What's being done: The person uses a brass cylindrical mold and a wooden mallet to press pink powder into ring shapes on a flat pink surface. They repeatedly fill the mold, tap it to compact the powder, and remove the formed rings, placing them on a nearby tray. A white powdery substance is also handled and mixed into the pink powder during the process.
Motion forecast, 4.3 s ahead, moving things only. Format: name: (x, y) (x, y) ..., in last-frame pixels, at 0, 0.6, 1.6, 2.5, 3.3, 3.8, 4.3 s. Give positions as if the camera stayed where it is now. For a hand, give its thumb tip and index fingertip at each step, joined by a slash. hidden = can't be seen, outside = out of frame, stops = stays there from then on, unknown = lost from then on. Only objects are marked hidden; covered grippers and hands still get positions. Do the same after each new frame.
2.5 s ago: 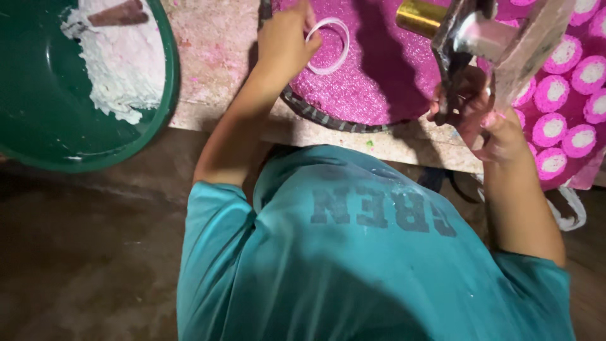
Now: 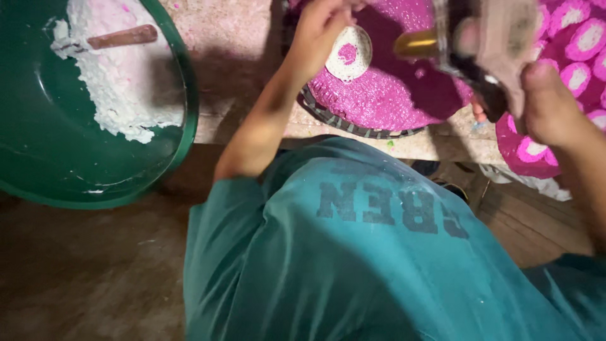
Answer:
wooden press with brass cylinder: (473, 45) (508, 78) (517, 99) (515, 97) (510, 113) (514, 117) (503, 102)
thin white plastic ring: (347, 52) (351, 58) (357, 64) (378, 57) (378, 57) (378, 57) (368, 64)
round pink-covered tray: (383, 62) (383, 62) (383, 62) (416, 62) (414, 64) (408, 69) (408, 69)
left hand: (353, 31)/(357, 25) (341, 90)/(354, 84) (334, 82)/(356, 67) (352, 13)/outside (399, 124)/(425, 113) (397, 118)/(413, 111) (356, 93)/(361, 85)
right hand: (532, 69)/(478, 86) (551, 135)/(479, 114) (543, 154)/(476, 120) (538, 155)/(479, 120) (527, 165)/(472, 133) (530, 172)/(482, 129) (525, 154)/(470, 124)

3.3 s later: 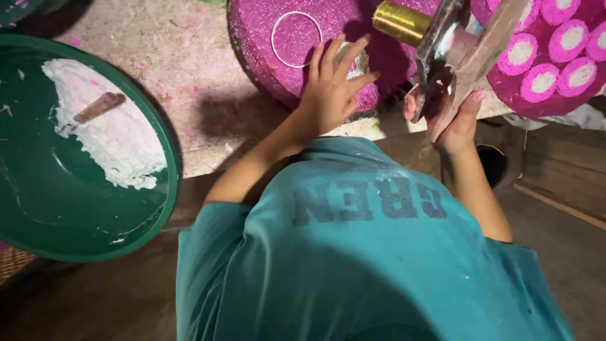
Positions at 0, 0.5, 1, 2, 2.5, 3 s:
wooden press with brass cylinder: (454, 45) (464, 48) (444, 36) (283, 31) (291, 14) (357, 3)
thin white plastic ring: (297, 39) (297, 39) (292, 49) (273, 53) stops
left hand: (353, 96)/(373, 76) (350, 90)/(364, 77) (300, 81)/(299, 71) unknown
right hand: (488, 96)/(427, 79) (498, 102)/(440, 72) (483, 85)/(423, 71) (326, 30)/(353, 58) (321, 21)/(336, 24) (399, 5)/(412, 30)

